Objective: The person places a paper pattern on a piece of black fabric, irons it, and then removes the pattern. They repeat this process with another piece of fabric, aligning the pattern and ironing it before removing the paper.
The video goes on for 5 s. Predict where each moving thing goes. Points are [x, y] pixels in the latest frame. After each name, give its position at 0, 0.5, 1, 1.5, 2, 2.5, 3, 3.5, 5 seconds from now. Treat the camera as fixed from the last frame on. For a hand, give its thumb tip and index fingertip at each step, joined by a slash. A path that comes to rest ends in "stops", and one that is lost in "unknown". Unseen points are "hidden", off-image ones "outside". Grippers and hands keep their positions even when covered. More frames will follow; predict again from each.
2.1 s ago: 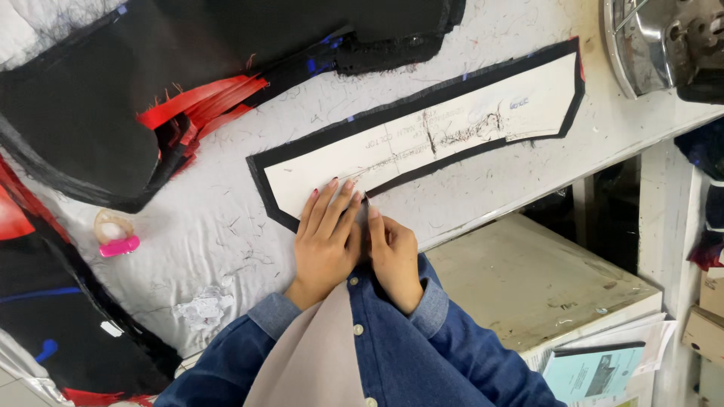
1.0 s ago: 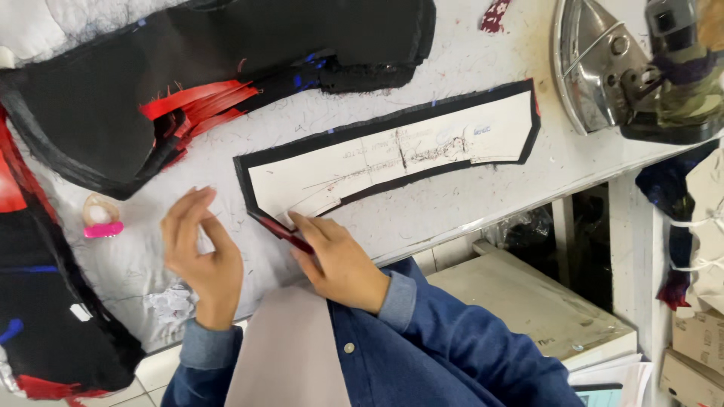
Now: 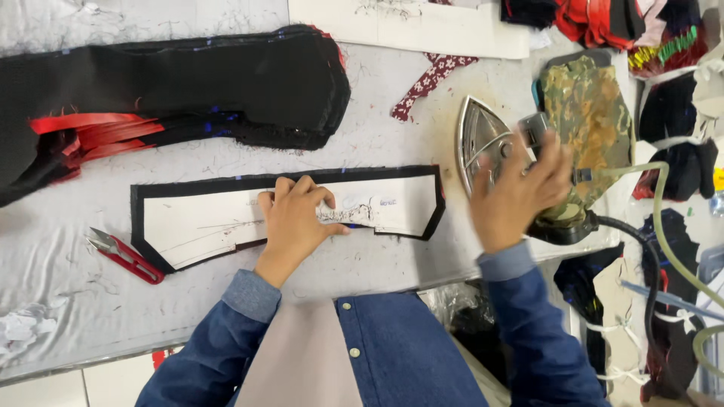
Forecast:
white paper collar pattern: [292, 210] [286, 213] [286, 211] [285, 210] [279, 215] [253, 213] [266, 213] [260, 211] [288, 209]
black fabric collar piece with red edge: [288, 179] [279, 182] [282, 180] [282, 183] [275, 186] [258, 189] [267, 185] [262, 188] [284, 179]
steel steam iron with camouflage-wrapped handle: [526, 170] [509, 202] [410, 251] [399, 242] [415, 249] [348, 236] [403, 226] [335, 246] [521, 173]
left hand: [345, 232]/[328, 215] [350, 224]/[329, 215] [345, 211]/[328, 212] [285, 237]/[262, 220] [281, 231]/[258, 221] [244, 250]/[221, 236] [240, 241]/[227, 245] [233, 239]/[218, 241] [187, 250]/[179, 223]
right hand: [487, 151]/[516, 126] [513, 201]/[509, 184] [371, 280]/[385, 244] [366, 268]/[383, 240] [374, 286]/[382, 246] [299, 275]/[314, 237] [375, 252]/[385, 220] [283, 292]/[281, 256] [515, 129]/[544, 98]

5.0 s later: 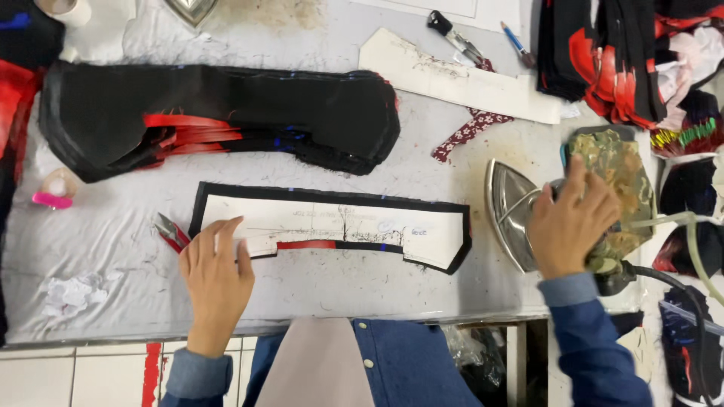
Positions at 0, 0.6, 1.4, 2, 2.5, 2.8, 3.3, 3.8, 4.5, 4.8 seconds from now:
white paper collar pattern: [334, 224] [349, 200] [374, 286] stops
black fabric collar piece with red edge: [335, 197] [333, 234] [372, 233] [297, 228] [245, 105] [217, 85] [249, 108] [223, 96] [189, 107] [189, 107]
left hand: [240, 246]/[240, 220] [202, 261]/[189, 229] [297, 226]/[286, 207] [140, 205]/[144, 235] [63, 80]/[63, 74] outside [84, 93]/[82, 72] [167, 84]/[160, 56] [81, 207]/[75, 186] outside
right hand: [548, 182]/[578, 158] [385, 200]/[400, 208] [320, 321]/[307, 286] [430, 219]/[426, 208] [381, 115]/[387, 110] [393, 97]/[399, 88] [385, 116]/[390, 108] [270, 94]/[274, 68] [160, 136]/[156, 110] [44, 212]/[11, 198]

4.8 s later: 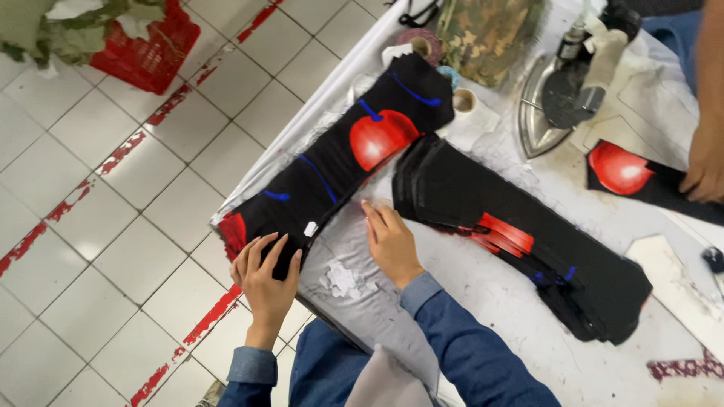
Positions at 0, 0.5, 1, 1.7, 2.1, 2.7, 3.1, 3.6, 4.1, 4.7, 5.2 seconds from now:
black fabric collar piece with cherry print: [337, 167] [331, 176] [350, 392] [407, 383] [409, 384] [402, 393] [404, 394] [389, 382] [362, 377] outside outside
small white sticker label: [310, 228] [325, 226] [380, 404] [430, 367] [429, 370] [433, 382] [435, 390] [423, 373] [421, 347] hidden hidden
left hand: [298, 252]/[286, 239] [308, 252]/[305, 255] outside/[350, 406] [426, 387]/[431, 385] [425, 383]/[430, 384] [435, 404]/[438, 400] [429, 401]/[438, 398] [418, 397]/[414, 405] [360, 399]/[364, 398] outside outside/[413, 395]
right hand: [367, 220]/[362, 202] [316, 230]/[307, 255] outside [446, 392]/[442, 379] [456, 381]/[440, 372] [450, 383]/[443, 378] outside/[443, 397] [436, 379]/[430, 386] [435, 354]/[428, 355] [338, 320]/[346, 329] outside

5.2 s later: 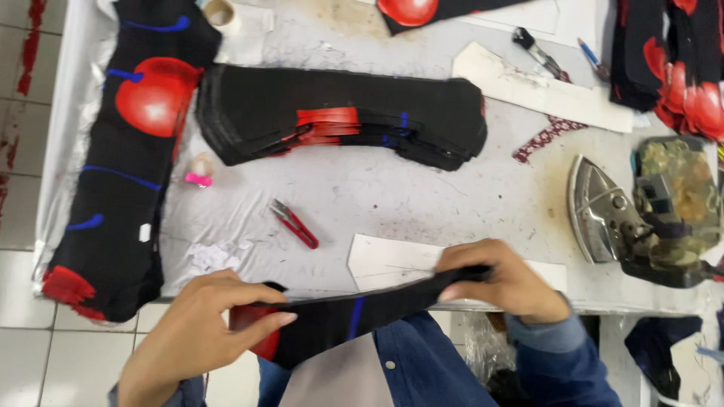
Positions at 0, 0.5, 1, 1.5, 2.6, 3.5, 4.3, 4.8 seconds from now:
white paper collar pattern: [430, 262] [430, 262] [430, 262] [430, 262] [430, 262] [430, 262] [464, 238] [438, 202]
black fabric collar piece with cherry print: [356, 314] [465, 188] [454, 204] [441, 202] [449, 199] [448, 179] stops
left hand: [290, 320]/[286, 307] [350, 209]/[372, 207] [345, 185]/[324, 178] [331, 176]/[324, 198] [368, 197]/[350, 168] [342, 222]/[330, 193] [352, 234]/[334, 247] [339, 211]/[322, 221]
right hand: [440, 297]/[437, 288] [586, 238]/[563, 218] [528, 235]/[528, 210] [506, 227]/[519, 206] [528, 255]/[550, 241] [540, 267]/[565, 257] [567, 269]/[582, 259] [530, 212]/[545, 208]

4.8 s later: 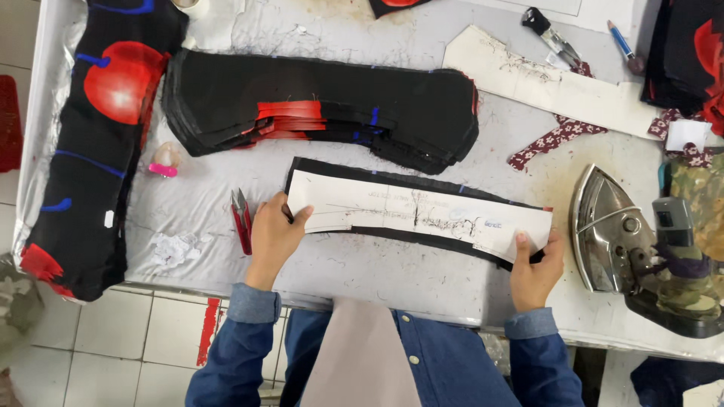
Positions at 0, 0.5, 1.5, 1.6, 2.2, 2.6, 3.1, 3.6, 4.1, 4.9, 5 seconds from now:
right hand: [523, 231]/[542, 229] [526, 235]/[540, 237] [518, 269]/[523, 248] [520, 268]/[524, 248] [520, 269]/[524, 250] [520, 269]/[526, 251] [469, 279]/[458, 247] [441, 262]/[425, 239] [415, 254]/[397, 237] [446, 265]/[428, 245] [472, 272]/[455, 245]

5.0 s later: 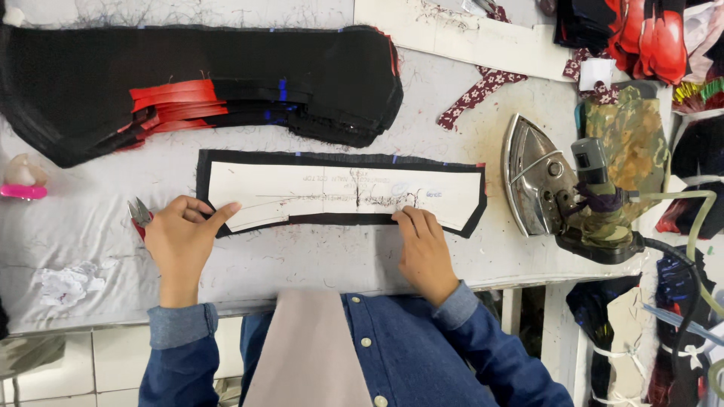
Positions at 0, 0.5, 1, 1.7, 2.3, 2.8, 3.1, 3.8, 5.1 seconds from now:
red thread snips: [140, 219] [140, 219] [140, 219] [140, 219] [140, 219] [140, 219] [128, 231] [480, 269] [417, 241]
left hand: [235, 207]/[209, 214] [236, 204]/[210, 212] [239, 207]/[211, 214] [238, 203]/[211, 216] [218, 194]/[195, 210] [191, 209]/[175, 208] [131, 248]/[119, 240] [411, 238]/[419, 216] [413, 236]/[427, 211]
right hand: [413, 242]/[393, 218] [435, 245]/[417, 226] [398, 237]/[377, 219] [415, 248]/[398, 230] [440, 230]/[452, 206] [451, 231]/[475, 209] [476, 238]/[496, 221] [464, 264]/[463, 251] [427, 230]/[409, 252]

